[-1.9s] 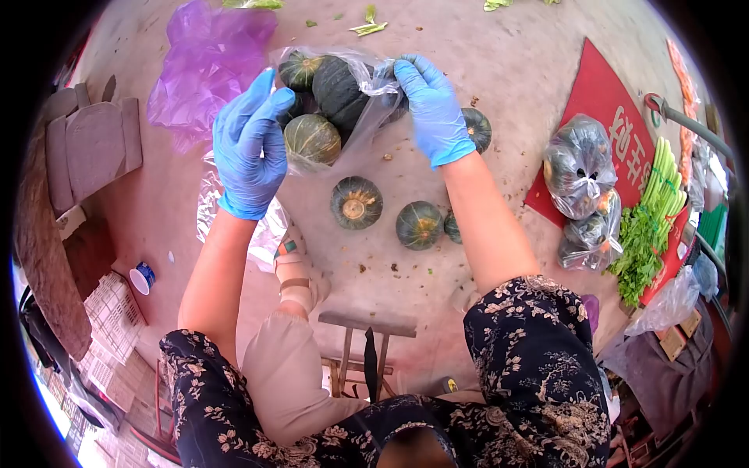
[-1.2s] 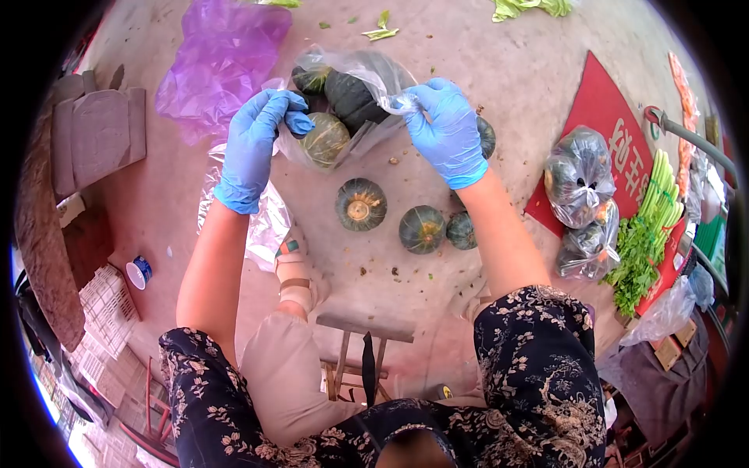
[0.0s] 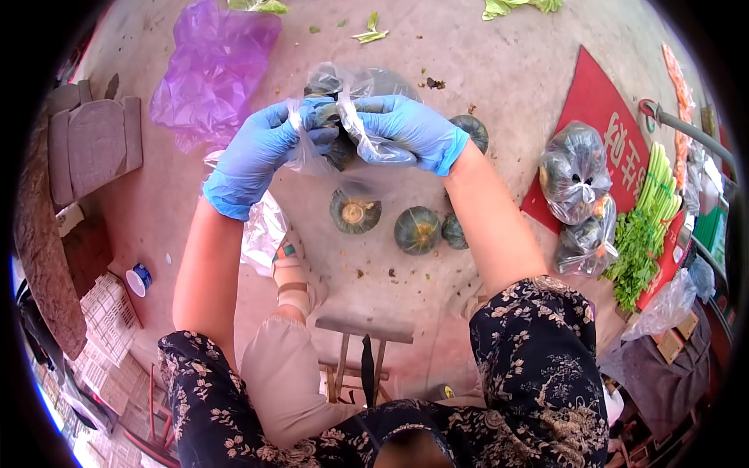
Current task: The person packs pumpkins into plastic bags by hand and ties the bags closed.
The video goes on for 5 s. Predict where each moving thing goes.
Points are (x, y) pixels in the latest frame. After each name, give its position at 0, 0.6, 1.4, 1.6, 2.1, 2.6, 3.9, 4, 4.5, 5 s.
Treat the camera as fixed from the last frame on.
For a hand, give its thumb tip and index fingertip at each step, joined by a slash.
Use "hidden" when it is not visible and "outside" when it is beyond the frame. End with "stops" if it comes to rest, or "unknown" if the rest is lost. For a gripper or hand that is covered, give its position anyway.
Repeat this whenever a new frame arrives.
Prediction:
clear plastic bag of pumpkins: (355, 123) (331, 119) (356, 122) (361, 117) (362, 102) (346, 116) (331, 121) (331, 118) (330, 126) (326, 127)
green pumpkin with yellow blemish: hidden (313, 118) (329, 99) (324, 109) (325, 120) (268, 151) (208, 138) (213, 138) (211, 144) (226, 156)
large dark green pumpkin: (377, 99) (369, 109) (378, 94) (380, 91) (384, 84) (375, 108) stops
small dark green pumpkin: (469, 133) (469, 133) (469, 133) (469, 133) (469, 133) (469, 133) (302, 132) (300, 132) (305, 116) (305, 116)
left hand: (312, 110)/(327, 105) (250, 109)/(275, 92) (246, 115)/(269, 95) (274, 110)/(286, 93) (271, 128)/(275, 101) (236, 170)/(262, 135) (162, 163)/(240, 112) (165, 157)/(237, 109) (168, 171)/(228, 118) (193, 185)/(219, 147)
right hand: (349, 119)/(329, 115) (399, 106)/(401, 82) (363, 59)/(318, 72) (364, 73)/(317, 81) (373, 91)/(323, 93) (295, 150)/(286, 136) (311, 153)/(328, 128) (312, 168)/(326, 142) (265, 200)/(268, 182) (259, 155)/(262, 146)

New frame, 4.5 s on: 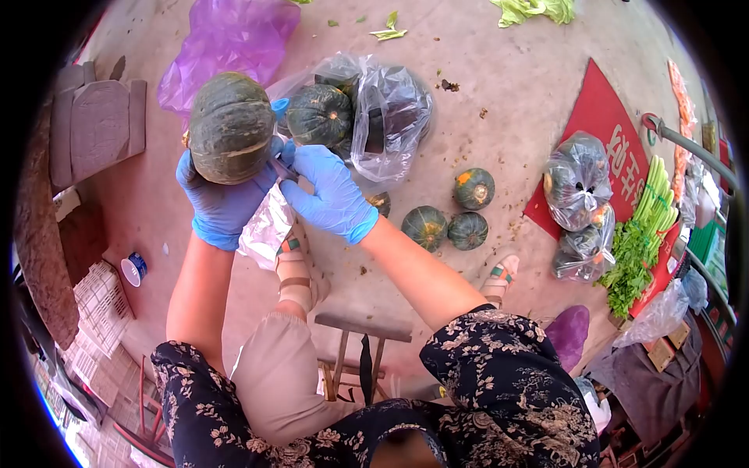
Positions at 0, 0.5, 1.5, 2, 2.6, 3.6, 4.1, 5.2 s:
clear plastic bag of pumpkins: (357, 119) (351, 120) (259, 152) (250, 159) (298, 135) (330, 116) (329, 114) (341, 114)
green pumpkin with yellow blemish: (231, 128) (238, 144) hidden hidden hidden hidden hidden hidden
left hand: (184, 152)/(251, 102) (208, 169)/(236, 132) unknown
right hand: (282, 189)/(287, 172) (279, 143)/(281, 134) (206, 179)/(202, 172) (201, 186)/(196, 172) (271, 192)/(266, 181) (335, 173)/(339, 169) (340, 166)/(322, 153) (383, 104)/(377, 119)

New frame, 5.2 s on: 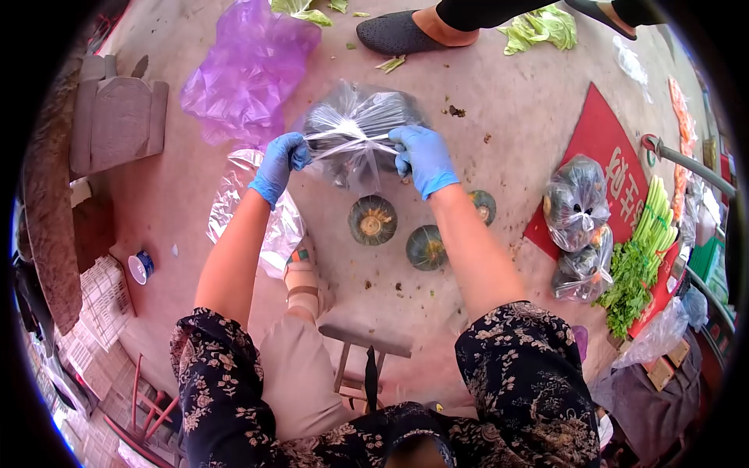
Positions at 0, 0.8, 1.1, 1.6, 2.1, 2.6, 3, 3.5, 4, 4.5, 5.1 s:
clear plastic bag of pumpkins: (357, 135) (366, 127) (364, 131) (364, 128) (363, 132) (385, 128) (523, 129) (541, 146) stops
large dark green pumpkin: (389, 123) (400, 125) (396, 124) (396, 119) (399, 122) (433, 130) hidden hidden hidden hidden hidden
small green pumpkin with tan center: (372, 220) (372, 220) (372, 220) (372, 220) (372, 220) (372, 220) (372, 220) (372, 220) (392, 210) (406, 203) (406, 203)
small dark green ribbed pumpkin: (473, 247) (473, 247) (473, 247) (473, 247) (473, 247) (473, 247) (473, 247) (473, 247) (462, 241) (457, 230) (457, 230)
left hand: (299, 138)/(302, 151) (360, 169)/(361, 152) (339, 145)/(350, 135) (326, 130)/(333, 139) (294, 132)/(289, 117) (325, 118)/(340, 124) (515, 149)/(497, 114) (437, 165)/(432, 143) (393, 224)/(377, 188) (404, 277)/(403, 239) (213, 297)/(218, 286)
right hand: (396, 127)/(390, 141) (364, 152)/(363, 154) (410, 141)/(420, 144) (406, 146)/(406, 132) (353, 136)/(363, 137) (434, 114)/(437, 123) (576, 149)/(566, 153) (551, 153)/(565, 146) (462, 239)/(464, 233) (515, 304)/(502, 293) (377, 425)/(374, 407)

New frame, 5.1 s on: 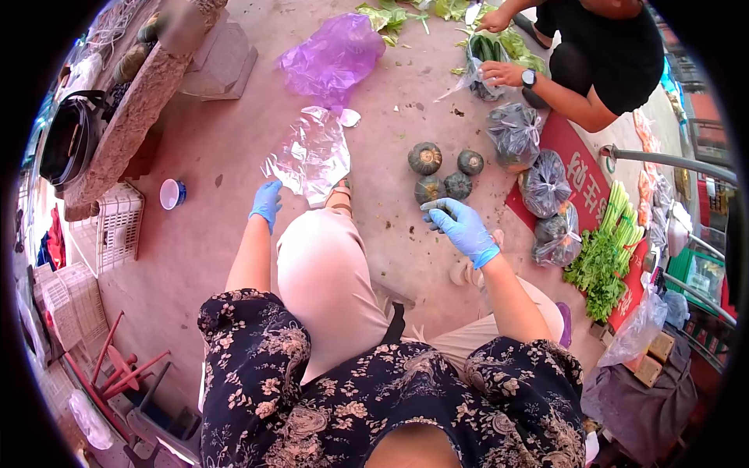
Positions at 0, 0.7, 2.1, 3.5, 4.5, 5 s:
empty clear plastic bag: (310, 156) (325, 145) (475, 8) stops
left hand: (281, 180)/(280, 182) (362, 145)/(362, 150) (513, 175)/(513, 154) (603, 220)/(601, 225) (546, 385)/(552, 373) (475, 294)/(485, 281)
right hand: (432, 211)/(426, 209) (458, 189)/(458, 178) (506, 165)/(506, 153) (608, 238)/(603, 218) (551, 373)/(548, 359) (496, 298)/(482, 275)

